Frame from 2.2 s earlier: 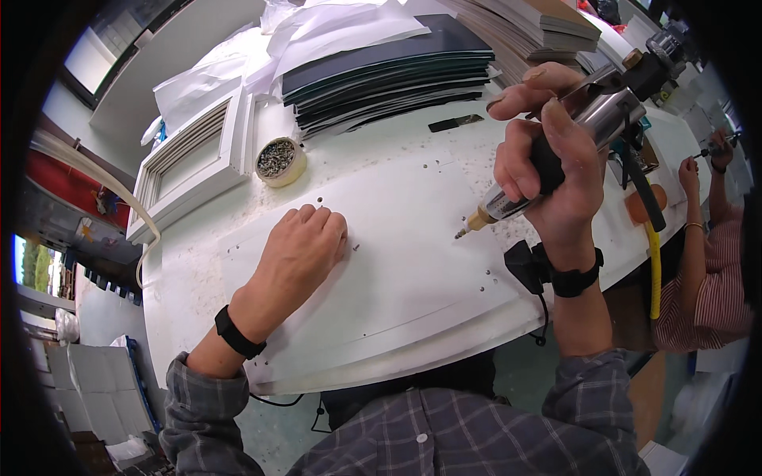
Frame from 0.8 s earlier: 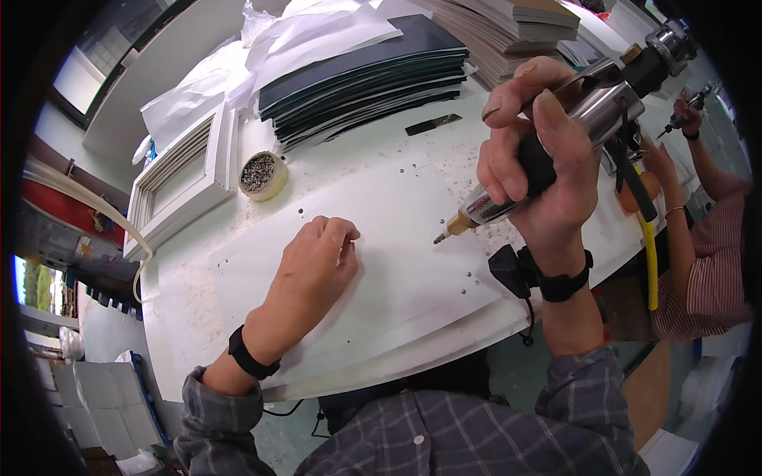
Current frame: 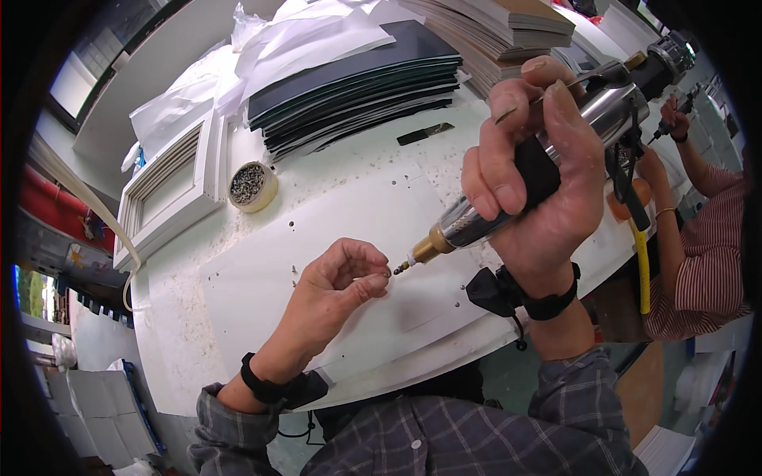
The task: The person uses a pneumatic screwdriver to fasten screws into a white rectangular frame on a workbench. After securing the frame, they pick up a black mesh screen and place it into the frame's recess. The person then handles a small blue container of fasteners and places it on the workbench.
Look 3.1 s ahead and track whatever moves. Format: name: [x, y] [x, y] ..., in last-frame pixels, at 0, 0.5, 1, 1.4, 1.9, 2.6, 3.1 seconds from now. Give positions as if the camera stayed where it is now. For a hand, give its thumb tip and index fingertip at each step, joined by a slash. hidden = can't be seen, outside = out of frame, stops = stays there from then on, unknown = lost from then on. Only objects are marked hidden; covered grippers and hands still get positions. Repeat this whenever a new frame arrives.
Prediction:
silver pneumatic screwdriver: [557, 155] [551, 152] [557, 156] [556, 157] [549, 155] [480, 87] [427, 75]
small metal screw: [388, 273] [396, 274] [398, 270] [396, 270] [392, 271] [400, 217] [408, 181]
left hand: [384, 277]/[382, 263] [396, 278]/[395, 260] [397, 276]/[394, 257] [394, 274]/[393, 254] [390, 272]/[391, 255] [395, 224]/[396, 208] [391, 196]/[399, 180]
right hand: [572, 96]/[519, 56] [566, 101]/[514, 60] [579, 113]/[528, 66] [583, 116]/[529, 70] [574, 107]/[524, 67] [452, 23]/[428, 25] [380, 65]/[381, 77]

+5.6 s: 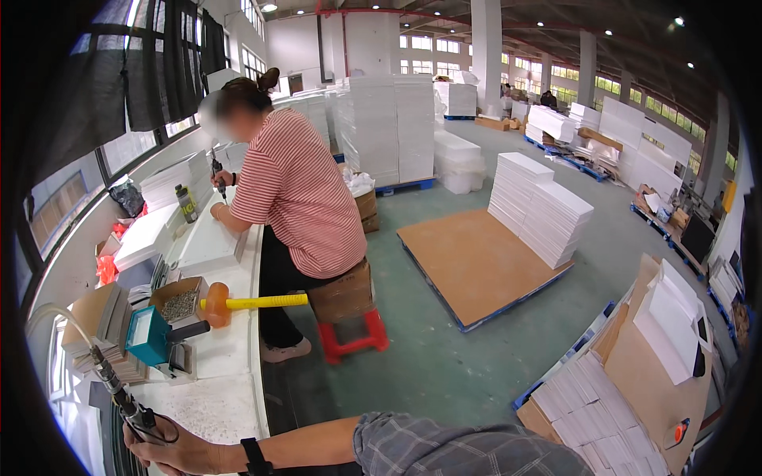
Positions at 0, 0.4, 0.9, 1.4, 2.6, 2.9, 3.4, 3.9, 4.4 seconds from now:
silver pneumatic screwdriver: [137, 416] [150, 439] outside outside outside outside outside outside outside
right hand: [135, 445]/[135, 441] [144, 467]/[144, 464] outside outside unknown

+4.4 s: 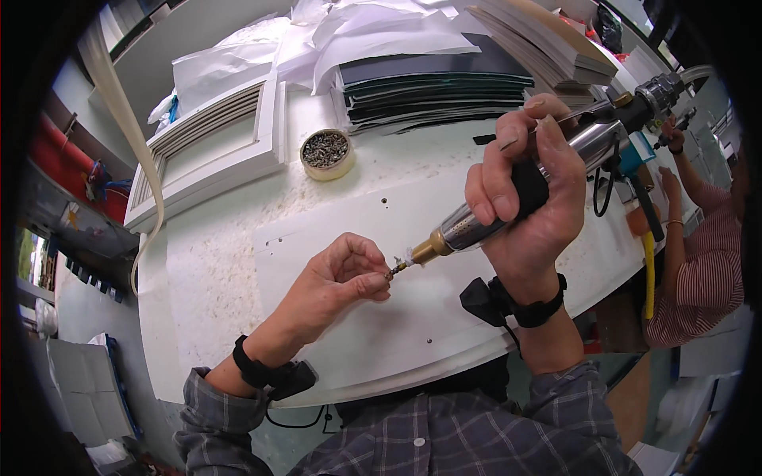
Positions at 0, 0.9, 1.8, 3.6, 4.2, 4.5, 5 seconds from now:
silver pneumatic screwdriver: [550, 173] [411, 83] [401, 94] [468, 204] [349, 239] [314, 249] [262, 242]
small metal screw: [389, 275] [389, 204] stops
small metal screw: hidden hidden hidden [332, 310] [319, 319] [312, 320] [305, 315]
left hand: [381, 276]/[377, 260] [374, 210]/[377, 195] [362, 249]/[374, 214] [317, 319]/[312, 308] [298, 331]/[292, 317] [288, 335]/[286, 319] [286, 329]/[277, 316]
right hand: [558, 125]/[527, 99] [353, 83]/[355, 87] [347, 106]/[353, 117] [470, 127]/[410, 116] [339, 159]/[285, 153] [309, 164]/[248, 165] [224, 177]/[208, 180]

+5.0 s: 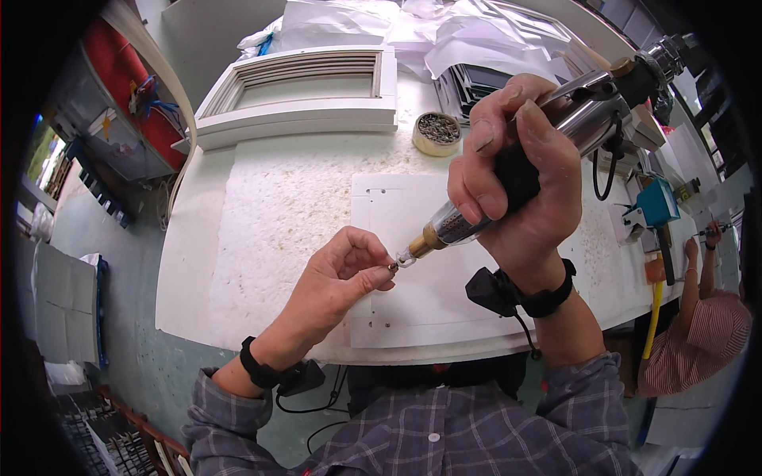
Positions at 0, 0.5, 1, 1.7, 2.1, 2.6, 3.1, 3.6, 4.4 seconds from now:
silver pneumatic screwdriver: [538, 157] [402, 82] [398, 89] [518, 90] [638, 185] [629, 194] [624, 189] [624, 195] [608, 196]
small metal screw: [393, 268] [378, 195] [373, 197] [381, 199] stops
small metal screw: hidden hidden hidden hidden [467, 243] [453, 233] [439, 224] [418, 226] [377, 230]
left hand: [389, 271]/[379, 257] [359, 212]/[365, 191] [353, 210]/[361, 188] [384, 236]/[390, 211] [480, 249]/[488, 237] [445, 250]/[443, 243] [458, 230]/[455, 218] [455, 228]/[454, 221] [401, 234]/[393, 230]
right hand: [538, 104]/[501, 95] [348, 79]/[354, 84] [348, 86]/[353, 94] [491, 53]/[475, 54] [644, 155]/[625, 130] [633, 165]/[616, 138] [626, 159]/[609, 136] [624, 167]/[609, 144] [621, 160]/[602, 141]

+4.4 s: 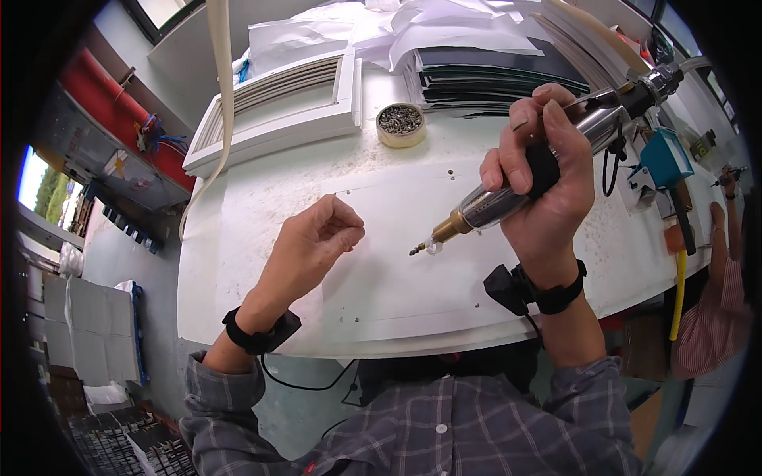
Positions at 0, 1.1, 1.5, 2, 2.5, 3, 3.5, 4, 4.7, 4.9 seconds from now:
silver pneumatic screwdriver: [557, 155] [400, 164] [307, 149] [302, 151] [296, 157] [293, 171] [546, 110] [647, 168] [662, 191] [638, 187]
small metal screw: [361, 228] [358, 269] [343, 248] [341, 249] [341, 250] [324, 256] [345, 240] stops
small metal screw: [481, 228] [481, 228] [481, 228] [481, 228] [481, 228] [481, 228] [481, 228] [481, 228] [433, 263] [418, 273]
left hand: [360, 232]/[354, 228] [342, 279]/[334, 256] [329, 262]/[333, 243] [324, 261]/[333, 246] [323, 265]/[328, 243] [320, 264]/[324, 240] [363, 340]/[358, 289] [460, 223]/[474, 203] [469, 218]/[467, 210] [441, 222]/[441, 213]
right hand: [563, 105]/[534, 89] [367, 113]/[354, 104] [254, 180]/[260, 170] [255, 174]/[259, 174] [249, 185]/[258, 178] [252, 202]/[266, 201] [532, 64]/[499, 62] [638, 132]/[625, 123] [664, 157]/[651, 139] [648, 149]/[629, 128]

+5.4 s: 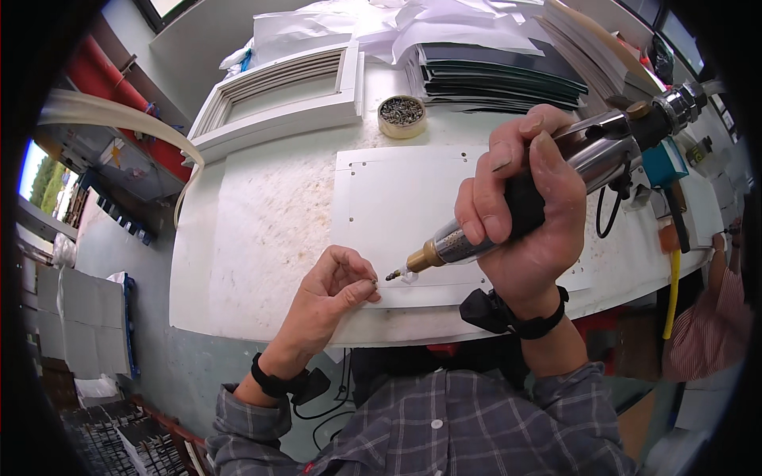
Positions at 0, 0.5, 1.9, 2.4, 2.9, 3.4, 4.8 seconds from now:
silver pneumatic screwdriver: [548, 188] [503, 191] [315, 181] [296, 193] [357, 179] [356, 195] [260, 204]
small metal screw: [376, 286] [373, 283] [342, 271] [326, 282] hidden hidden [351, 273]
left hand: [369, 281]/[362, 270] [365, 284]/[362, 272] [332, 278]/[335, 259] [325, 278]/[330, 256] [329, 288]/[359, 272] [318, 275]/[311, 262] [259, 237]/[252, 240]
right hand: [553, 140]/[526, 120] [502, 134]/[473, 125] [265, 197]/[277, 200] [260, 223]/[271, 214] [332, 111]/[302, 125] [326, 137]/[323, 130] [402, 256]/[381, 247]

